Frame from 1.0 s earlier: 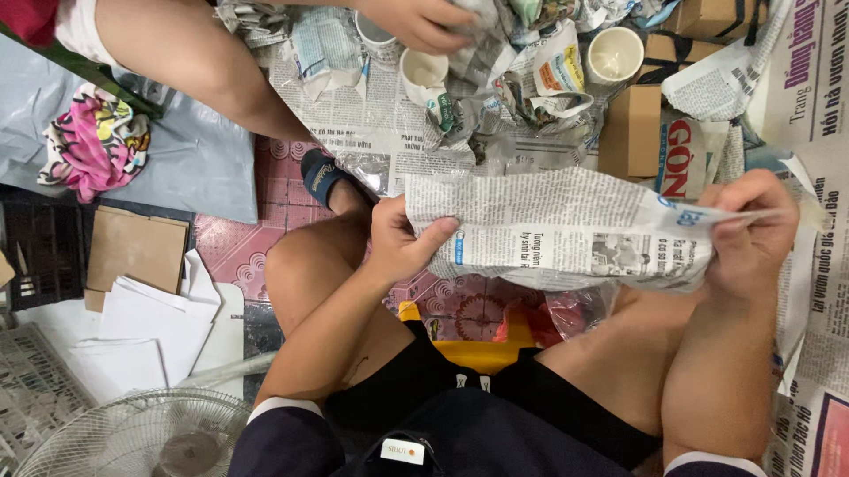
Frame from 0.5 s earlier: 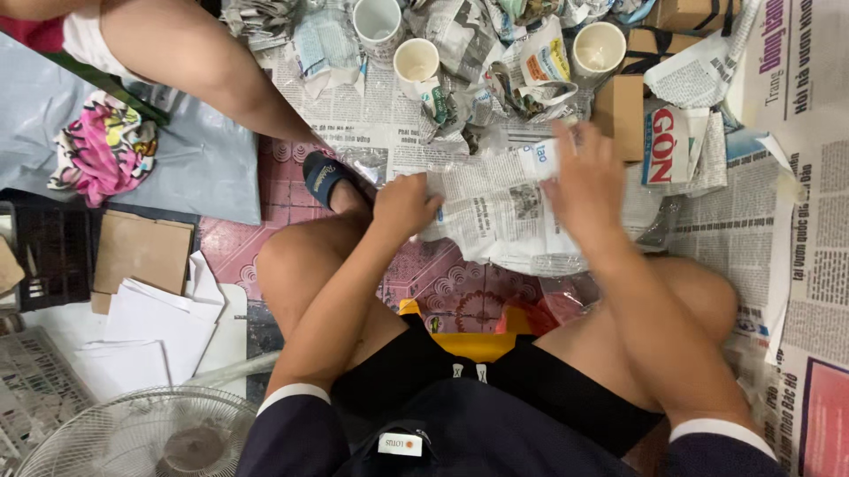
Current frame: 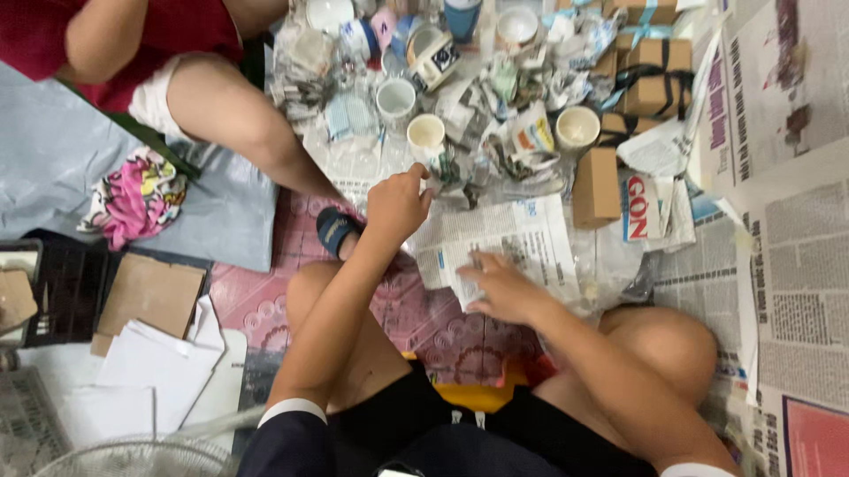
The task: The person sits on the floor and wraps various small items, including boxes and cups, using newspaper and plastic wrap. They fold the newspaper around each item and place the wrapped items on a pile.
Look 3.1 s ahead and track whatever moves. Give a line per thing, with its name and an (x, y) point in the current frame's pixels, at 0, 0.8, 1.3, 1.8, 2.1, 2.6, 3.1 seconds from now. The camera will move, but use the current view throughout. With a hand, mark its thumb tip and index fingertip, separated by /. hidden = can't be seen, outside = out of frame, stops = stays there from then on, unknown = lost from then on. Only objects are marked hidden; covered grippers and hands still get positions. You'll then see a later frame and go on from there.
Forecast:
newspaper sheet with blue lettering: (497, 249) (498, 262) (498, 262) (498, 262) (504, 269) (502, 271) (479, 273)
small cream cup: (426, 135) (424, 128) (470, 223) (479, 246) (478, 244) (483, 242) (485, 243)
left hand: (430, 194)/(422, 178) (428, 153)/(419, 151) (470, 247)/(462, 243) (475, 275)/(476, 263) (480, 275)/(472, 269) (475, 273)/(470, 272) (475, 241)/(491, 221)
right hand: (471, 313)/(459, 272) (470, 312)/(459, 272) (499, 254)/(488, 243) (529, 239)/(561, 217) (536, 248)/(567, 221) (517, 233)/(530, 236) (482, 277)/(483, 264)

